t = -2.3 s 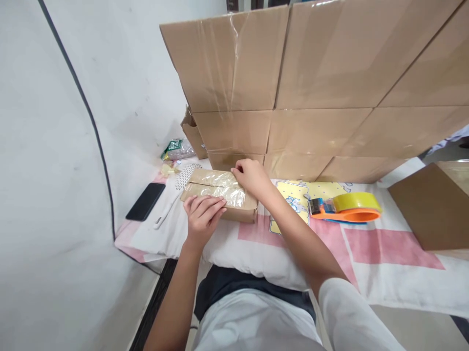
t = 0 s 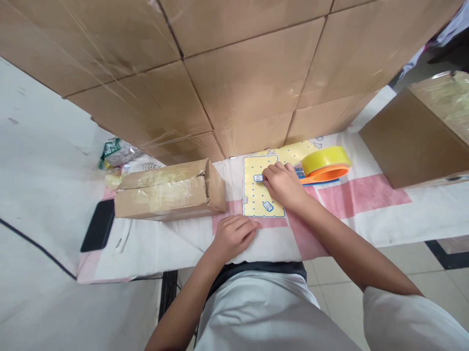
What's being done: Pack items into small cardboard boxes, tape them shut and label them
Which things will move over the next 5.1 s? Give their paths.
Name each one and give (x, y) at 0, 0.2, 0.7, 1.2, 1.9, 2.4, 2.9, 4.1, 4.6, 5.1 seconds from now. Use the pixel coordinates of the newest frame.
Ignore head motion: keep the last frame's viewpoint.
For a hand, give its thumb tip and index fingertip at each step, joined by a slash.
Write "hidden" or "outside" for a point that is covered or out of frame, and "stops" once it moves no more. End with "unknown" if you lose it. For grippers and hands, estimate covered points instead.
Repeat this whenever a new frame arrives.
small white label sticker: (259, 178) (260, 170) (258, 180) (257, 183) (256, 185) (261, 184) (258, 183) (220, 188) stops
left hand: (253, 228)/(258, 228) (251, 227)/(256, 227) (258, 197)/(250, 183) (259, 183)/(255, 184) (259, 190)/(256, 184) (261, 189)/(260, 183) (255, 190)/(258, 183) (130, 194)/(114, 184) (133, 193)/(118, 183) unknown
right hand: (267, 178)/(265, 181) (266, 176)/(260, 169) (263, 181)/(258, 170) (260, 186)/(258, 185) (264, 176)/(262, 172) (262, 180)/(259, 175) (261, 179)/(253, 174) (223, 190)/(223, 194) (224, 211)/(216, 197) (225, 218)/(218, 190)

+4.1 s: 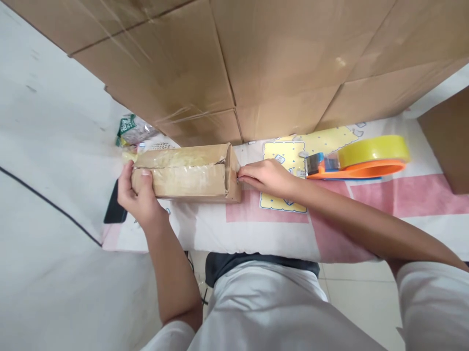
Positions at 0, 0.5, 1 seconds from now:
right hand: (241, 178)/(240, 183) (241, 201)/(233, 184) (242, 208)/(235, 178)

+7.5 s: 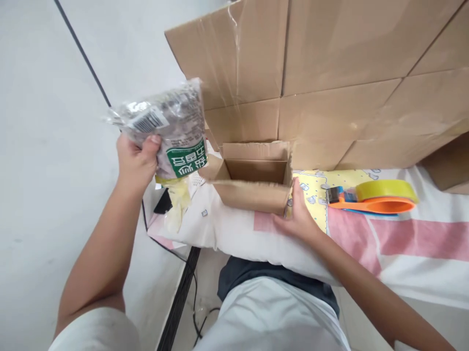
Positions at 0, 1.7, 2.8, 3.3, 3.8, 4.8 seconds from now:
clear snack bag with green label: (165, 132) (307, 236) (291, 243) (281, 230) (271, 211) (255, 179)
crumpled yellowish tape wad: (177, 200) (173, 162) (184, 157) (188, 159) stops
left hand: (159, 136)/(159, 130) (174, 151)/(176, 151) (193, 155)/(188, 163) (186, 173)/(196, 164) unknown
right hand: (274, 215)/(298, 178) (299, 250)/(296, 234) (282, 259)/(280, 253) (274, 245)/(280, 228) (279, 229)/(287, 206) (290, 220)/(296, 206)

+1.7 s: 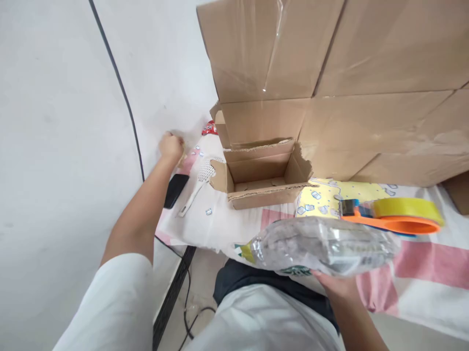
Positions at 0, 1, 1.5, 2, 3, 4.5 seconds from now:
clear snack bag with green label: (319, 248) (301, 253) (293, 240) (284, 218) (268, 182) (261, 182)
crumpled yellowish tape wad: (181, 154) (192, 151) stops
left hand: (183, 143)/(184, 143) (202, 150)/(195, 157) (203, 169)/(211, 160) unknown
right hand: (309, 261)/(305, 243) (290, 269)/(288, 262) (287, 255)/(291, 236) (296, 240)/(310, 217) (305, 230)/(315, 216) (330, 210)/(325, 189)

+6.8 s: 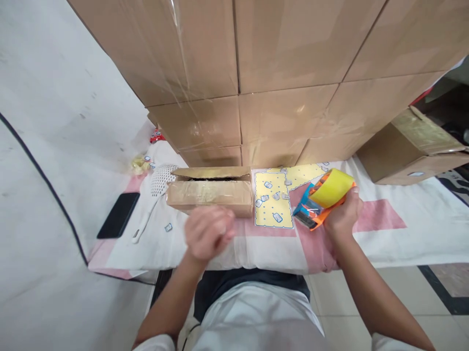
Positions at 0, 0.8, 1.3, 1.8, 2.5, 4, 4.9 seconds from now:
orange tape dispenser with yellow roll: (325, 198) (322, 185) (333, 185) (324, 189) (303, 197) (329, 182) (329, 182)
strip of clear tape: hidden hidden (312, 227) (304, 229) (302, 230) (278, 225) (215, 202)
left hand: (237, 232)/(239, 217) (312, 204)/(314, 209) (311, 221)/(312, 228) (302, 223)/(302, 230) (308, 213)/(309, 221) (276, 224)/(280, 216) (204, 190)/(206, 186)
right hand: (355, 185)/(329, 185) (346, 183)/(304, 185) (373, 168)/(334, 168) (357, 167)/(324, 168) (311, 174)/(297, 180) (282, 219)/(285, 222) (213, 197)/(222, 202)

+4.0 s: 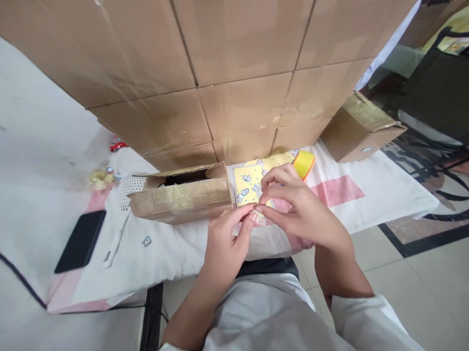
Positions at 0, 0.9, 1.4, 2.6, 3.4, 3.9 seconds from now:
small cardboard box with ragged flaps: (182, 195) (194, 195) (198, 195) stops
strip of clear tape: (255, 214) (203, 198) (197, 189) (194, 189) (197, 190) (201, 190)
left hand: (253, 214)/(258, 206) (177, 193)/(179, 189) (165, 198)/(172, 174) (165, 202)/(167, 175) (166, 205)/(183, 195) (184, 210)/(192, 198)
right hand: (257, 208)/(261, 211) (183, 198)/(195, 202) (185, 181)/(190, 182) (185, 187)/(188, 188) (187, 183)/(191, 181) (189, 184)/(194, 179)

